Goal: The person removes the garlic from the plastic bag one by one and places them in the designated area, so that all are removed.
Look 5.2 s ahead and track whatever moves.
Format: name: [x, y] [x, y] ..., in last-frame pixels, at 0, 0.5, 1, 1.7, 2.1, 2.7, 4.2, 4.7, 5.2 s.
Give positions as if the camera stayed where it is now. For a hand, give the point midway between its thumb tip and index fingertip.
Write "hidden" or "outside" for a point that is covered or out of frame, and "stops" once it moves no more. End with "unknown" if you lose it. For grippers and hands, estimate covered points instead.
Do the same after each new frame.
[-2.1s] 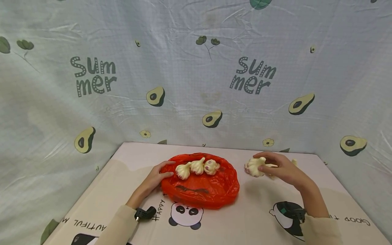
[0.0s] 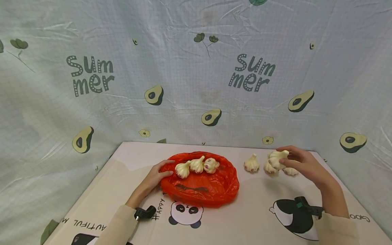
white garlic bulb: [277, 159] [283, 158] [294, 156] [305, 152] [312, 151] [315, 159] hidden hidden hidden
right hand: [276, 156] [282, 155] [292, 153] [304, 149] [309, 148] [309, 154] unknown

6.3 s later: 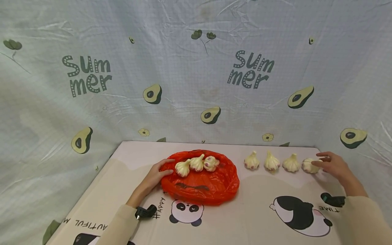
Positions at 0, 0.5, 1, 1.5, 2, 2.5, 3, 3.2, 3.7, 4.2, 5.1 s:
white garlic bulb: [211, 163] [211, 163] [211, 163] [211, 163] [211, 163] [211, 163] [211, 163] [211, 163] [210, 165] [213, 171] [213, 177]
right hand: [314, 159] [312, 147] [296, 135] [269, 132] [239, 132] [219, 138] [206, 147] [203, 151] [203, 158] [204, 165] [204, 173]

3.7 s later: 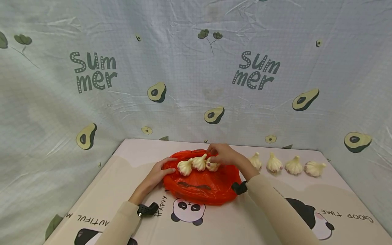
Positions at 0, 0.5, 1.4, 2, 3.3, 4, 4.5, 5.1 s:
white garlic bulb: [213, 165] [215, 171] [215, 176] [214, 177] [215, 168] [225, 167] [232, 170] [235, 170]
right hand: [206, 157] [206, 164] [206, 173] [206, 178] [210, 168] [219, 167] [225, 170] [229, 168]

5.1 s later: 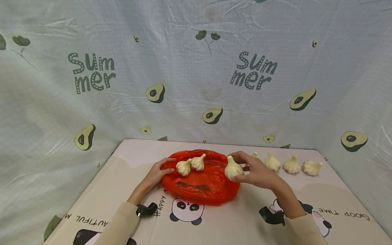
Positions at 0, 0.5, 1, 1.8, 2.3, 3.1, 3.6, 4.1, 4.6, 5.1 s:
white garlic bulb: [233, 169] [239, 169] [246, 167] [255, 163] [259, 164] [258, 170] [256, 175] [256, 178] stops
right hand: [227, 168] [233, 165] [239, 163] [249, 162] [253, 163] [254, 170] [252, 176] [252, 179] [251, 180] [250, 177]

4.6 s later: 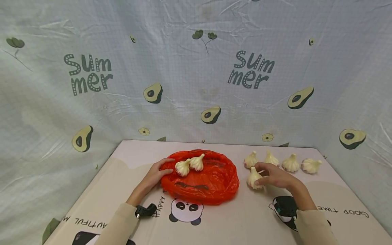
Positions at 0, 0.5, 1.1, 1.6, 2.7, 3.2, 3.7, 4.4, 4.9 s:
right hand: [250, 179] [249, 176] [249, 174] [249, 173] [249, 175] [249, 176] [249, 175] [251, 174] [252, 170]

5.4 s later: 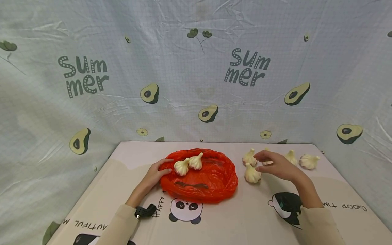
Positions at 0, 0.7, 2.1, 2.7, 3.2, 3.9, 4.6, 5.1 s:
right hand: [252, 163] [250, 158] [233, 153] [214, 152] [204, 156] [198, 158] [194, 157] [194, 160]

